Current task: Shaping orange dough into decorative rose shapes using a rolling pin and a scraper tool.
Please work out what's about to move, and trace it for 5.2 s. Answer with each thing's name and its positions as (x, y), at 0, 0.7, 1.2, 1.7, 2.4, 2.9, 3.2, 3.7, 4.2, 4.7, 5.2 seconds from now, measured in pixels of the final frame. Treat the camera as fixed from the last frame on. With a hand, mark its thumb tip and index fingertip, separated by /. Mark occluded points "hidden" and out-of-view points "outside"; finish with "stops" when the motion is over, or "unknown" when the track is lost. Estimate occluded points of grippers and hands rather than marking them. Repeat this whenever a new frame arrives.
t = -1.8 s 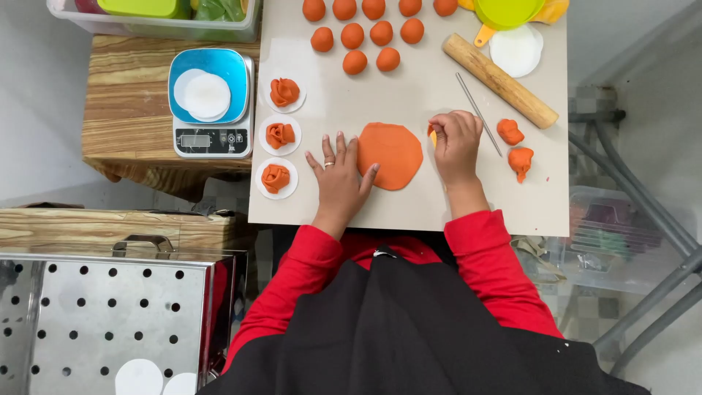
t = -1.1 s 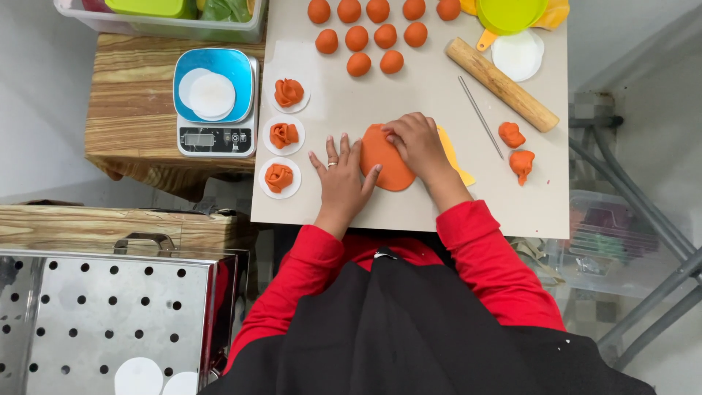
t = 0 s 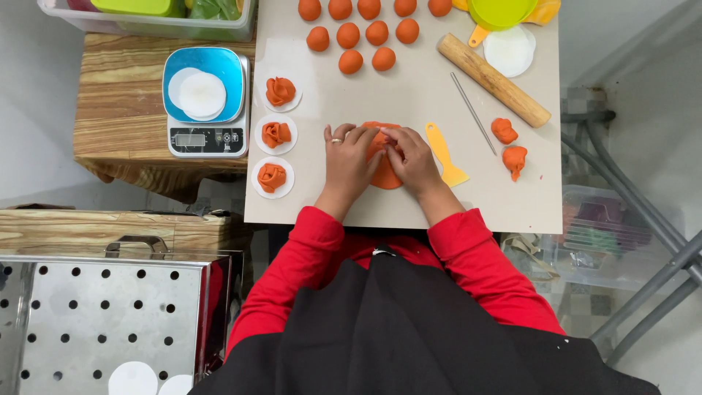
wooden rolling pin: (494, 80) (494, 80) (494, 80) (494, 80) (494, 80) (494, 80) (494, 80) (494, 80) (491, 82) (402, 133) (400, 138)
left hand: (380, 151)/(377, 132) (377, 142)/(378, 146) (380, 150)/(380, 149) (385, 152)/(383, 152) (383, 151)/(381, 149) (383, 152)/(381, 144) (383, 151)/(380, 150) (382, 150)/(379, 149) (373, 143)/(372, 137) (357, 138)/(352, 121) (353, 136)/(348, 119)
right hand: (387, 145)/(382, 130) (393, 139)/(384, 138) (399, 140)/(388, 142) (392, 143)/(392, 133) (389, 145)/(394, 147) (395, 144)/(394, 138) (397, 142)/(397, 137) (430, 121)/(433, 113) (490, 94)/(503, 82) (405, 154)/(409, 124) (390, 129)/(394, 108)

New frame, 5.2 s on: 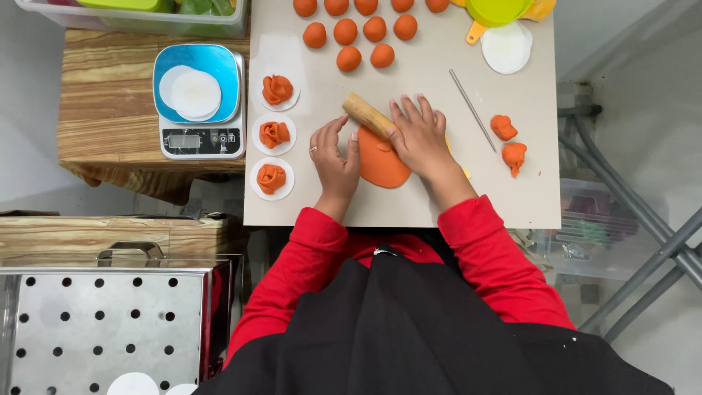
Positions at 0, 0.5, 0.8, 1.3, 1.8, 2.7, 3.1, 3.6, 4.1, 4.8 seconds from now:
wooden rolling pin: (399, 136) (387, 158) (389, 156) (396, 144) (405, 136) (391, 146) (392, 143) (389, 146) (391, 143) (453, 87)
left hand: (353, 135)/(347, 118) (336, 134)/(334, 115) (333, 134)/(333, 115) (332, 134)/(332, 115) (332, 135)/(333, 117) (333, 136)/(331, 118) (332, 136)/(334, 118) (336, 135)/(339, 117) (377, 146)/(378, 146) (394, 162)/(389, 137)
right hand: (390, 128)/(392, 106) (360, 169)/(374, 131) (359, 163)/(381, 126) (386, 141)/(407, 107) (401, 120)/(413, 91) (380, 143)/(403, 111) (381, 127)/(408, 100) (376, 135)/(401, 104) (383, 146)/(389, 114) (450, 101)/(454, 69)

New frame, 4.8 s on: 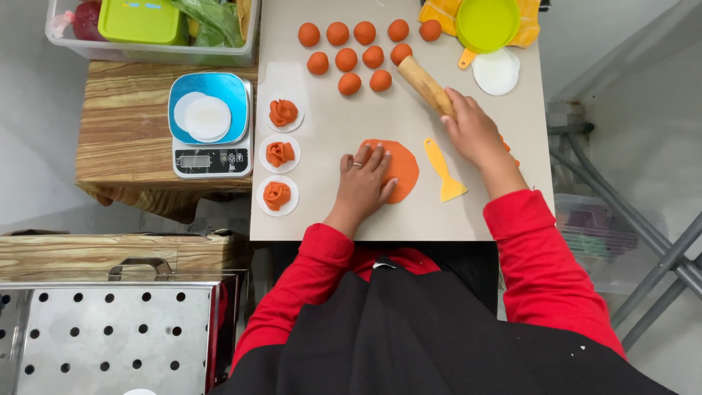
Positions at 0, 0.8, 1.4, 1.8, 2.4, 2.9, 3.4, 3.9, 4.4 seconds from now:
wooden rolling pin: (448, 108) (473, 92) stops
left hand: (395, 178)/(389, 155) (398, 177)/(391, 156) (402, 179)/(389, 153) (395, 173)/(383, 157) (383, 168)/(367, 146) (383, 165)/(366, 145) (379, 163)/(367, 147) (371, 159)/(371, 150) (365, 159)/(368, 151)
right hand: (446, 121)/(448, 91) (470, 100)/(470, 74) (407, 166)/(412, 142) (407, 167)/(415, 143) (504, 173)/(526, 157) (505, 181)/(514, 182) (513, 183)/(513, 184) (518, 185)/(512, 182) (535, 187)/(537, 175)

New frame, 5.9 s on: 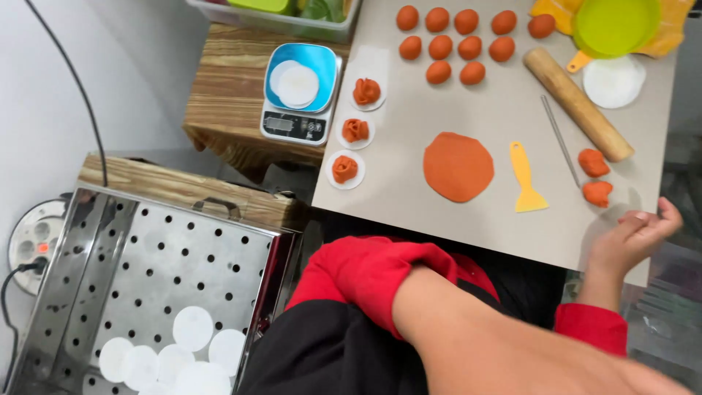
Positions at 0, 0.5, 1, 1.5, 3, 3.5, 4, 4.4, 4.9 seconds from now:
left hand: outside/(528, 373) (545, 374)/(572, 364) (434, 113)/(445, 104) (434, 120)/(427, 137) (423, 115)/(428, 119) (415, 114)/(420, 129) (414, 130)/(419, 138) (413, 129)/(418, 137) (414, 126)/(421, 131)
right hand: (647, 219)/(660, 202) (654, 224)/(671, 208) (657, 228)/(687, 219) (499, 138)/(489, 138) (486, 143)/(479, 142) (502, 141)/(486, 145) (495, 141)/(491, 145) (496, 144)/(488, 145) (455, 159)/(463, 148)

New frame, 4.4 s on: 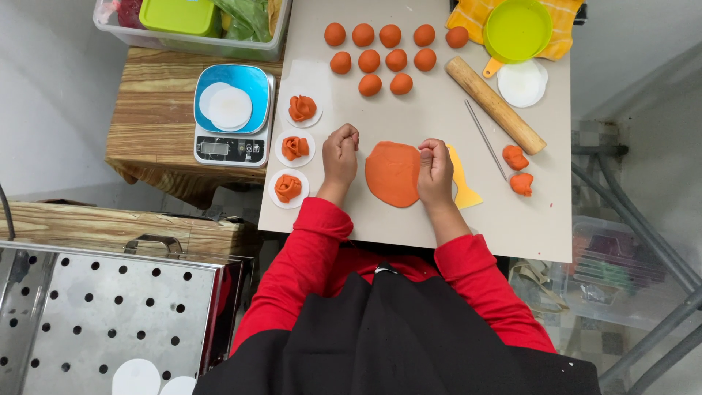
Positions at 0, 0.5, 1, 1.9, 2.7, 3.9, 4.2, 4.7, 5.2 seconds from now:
left hand: (350, 141)/(355, 148) (350, 138)/(357, 142) (351, 138)/(359, 139) (352, 135)/(362, 134) stops
right hand: (428, 149)/(421, 150) (394, 166)/(399, 155) (394, 170)/(397, 165) (394, 170)/(399, 171) (394, 168)/(398, 168) (392, 171)/(394, 169) (394, 168)/(397, 165) (392, 171)/(397, 165) (390, 172)/(391, 163)

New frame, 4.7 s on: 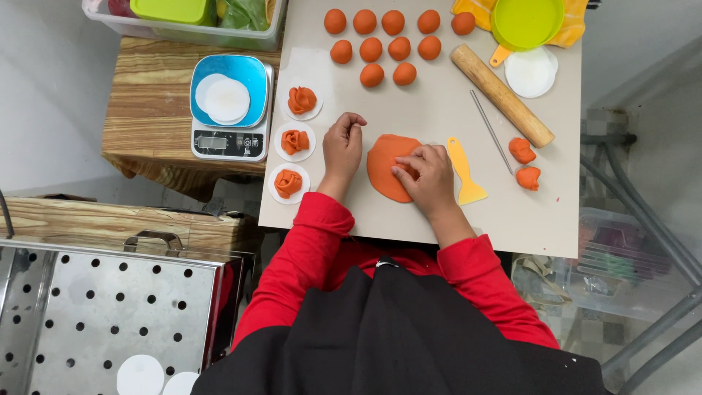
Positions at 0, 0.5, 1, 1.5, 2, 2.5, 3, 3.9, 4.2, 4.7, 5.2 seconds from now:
yellow plastic scraper: (465, 172) (465, 172) (465, 172) (465, 172) (465, 172) (465, 172) (465, 172) (464, 173) (465, 155) (444, 172) (439, 169)
right hand: (394, 166)/(399, 160) (392, 167)/(393, 158) (393, 166)/(394, 157) (396, 165)/(399, 159) (394, 164)/(396, 162) (395, 162)/(398, 160) (393, 163)/(397, 160) (461, 198)/(483, 187) (455, 176)/(460, 177) (429, 181)/(439, 174) (422, 179)/(434, 170)

